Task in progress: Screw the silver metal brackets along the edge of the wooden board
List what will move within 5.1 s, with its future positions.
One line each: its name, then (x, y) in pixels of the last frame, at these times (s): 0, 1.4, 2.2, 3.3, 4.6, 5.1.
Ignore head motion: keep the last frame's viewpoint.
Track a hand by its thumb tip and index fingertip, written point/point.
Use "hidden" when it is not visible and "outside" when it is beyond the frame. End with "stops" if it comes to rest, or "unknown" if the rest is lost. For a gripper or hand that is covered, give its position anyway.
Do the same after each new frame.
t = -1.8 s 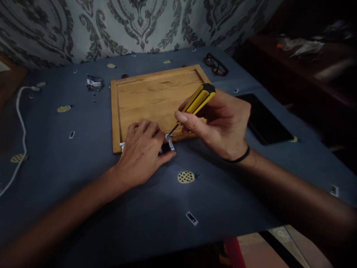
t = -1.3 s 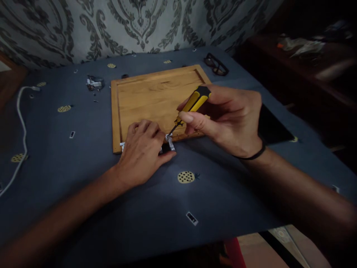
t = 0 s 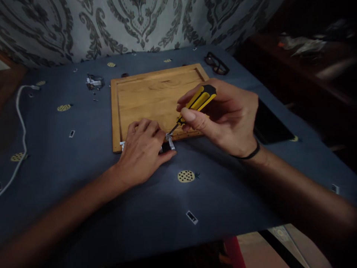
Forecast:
yellow and black screwdriver: (194, 106) (194, 107) (192, 107) (193, 107) (189, 107) (204, 96)
right hand: (175, 120)/(181, 112) (172, 115)/(185, 117) (171, 118)/(193, 122) (174, 116)/(194, 120) (168, 124)/(188, 119) (184, 105)/(200, 109)

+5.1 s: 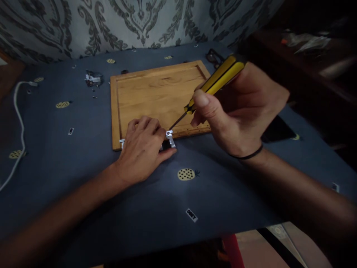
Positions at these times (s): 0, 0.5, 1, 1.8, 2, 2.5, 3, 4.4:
yellow and black screwdriver: (208, 91) (199, 95) (214, 83) (197, 96) (194, 96) (194, 100) (218, 83) (180, 104)
right hand: (186, 100)/(203, 105) (178, 108)/(196, 109) (187, 98)/(208, 102) (178, 107)/(191, 110) (176, 108)/(185, 111) (172, 110)/(186, 114) (200, 80)/(205, 104) (189, 91)/(193, 102)

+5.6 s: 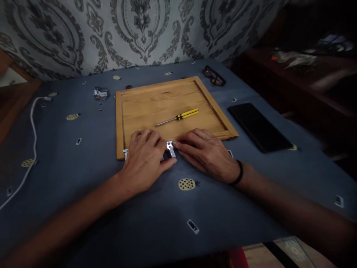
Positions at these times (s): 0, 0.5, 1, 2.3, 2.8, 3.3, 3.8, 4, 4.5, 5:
silver metal bracket strip with five hooks: (169, 147) (166, 148) (150, 151) (160, 149) (168, 148) (168, 147) (168, 147) (150, 151) stops

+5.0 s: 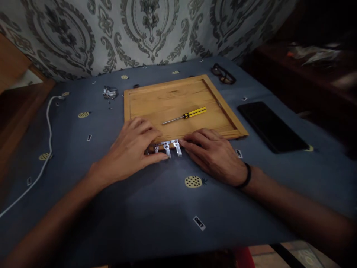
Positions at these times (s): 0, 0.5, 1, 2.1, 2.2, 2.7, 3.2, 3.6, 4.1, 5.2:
silver metal bracket strip with five hooks: (158, 147) (175, 146) (175, 145) (156, 149) (156, 149) (156, 149) (156, 148) (157, 149) (166, 151) (161, 151)
small screw: (110, 109) (110, 109) (110, 109) hidden hidden hidden hidden hidden hidden (190, 137)
left hand: (169, 157)/(162, 140) (182, 158)/(173, 144) (182, 156)/(175, 145) unknown

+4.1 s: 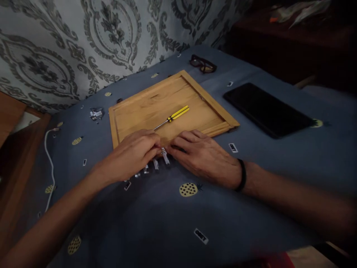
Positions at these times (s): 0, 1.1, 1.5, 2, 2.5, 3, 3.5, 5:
silver metal bracket strip with five hooks: (152, 164) (148, 165) (148, 165) (148, 165) (147, 165) (147, 165) (162, 156) (163, 156)
left hand: (159, 147)/(154, 155) (168, 149)/(161, 154) (169, 149)/(161, 154) (169, 150)/(161, 154) (170, 150)/(159, 154) (167, 145)/(157, 154) (171, 167)/(161, 151) (171, 167)/(160, 158)
right hand: (172, 155)/(167, 151) (175, 154)/(170, 150) (175, 153)/(172, 152) (175, 153)/(171, 151) (174, 153)/(171, 152) (173, 155)/(171, 152) (173, 156)/(167, 151) (178, 119)/(174, 118)

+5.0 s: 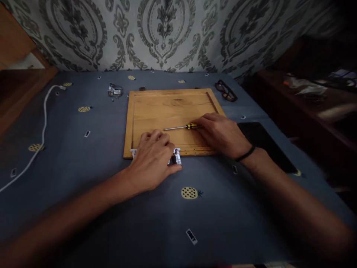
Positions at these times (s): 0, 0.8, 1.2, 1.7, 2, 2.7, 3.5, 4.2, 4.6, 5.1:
yellow and black screwdriver: (189, 127) (228, 121) (212, 131) (208, 133) (208, 134) (203, 140) (197, 136) (209, 137) (206, 138) (202, 139)
right hand: (196, 127)/(191, 124) (244, 107)/(240, 111) (217, 120)/(220, 122) (211, 125)/(217, 126) (210, 126)/(216, 128) (201, 136)/(205, 133) (199, 135)/(197, 118) (207, 133)/(215, 132) (198, 135)/(210, 139) (200, 140)/(199, 129)

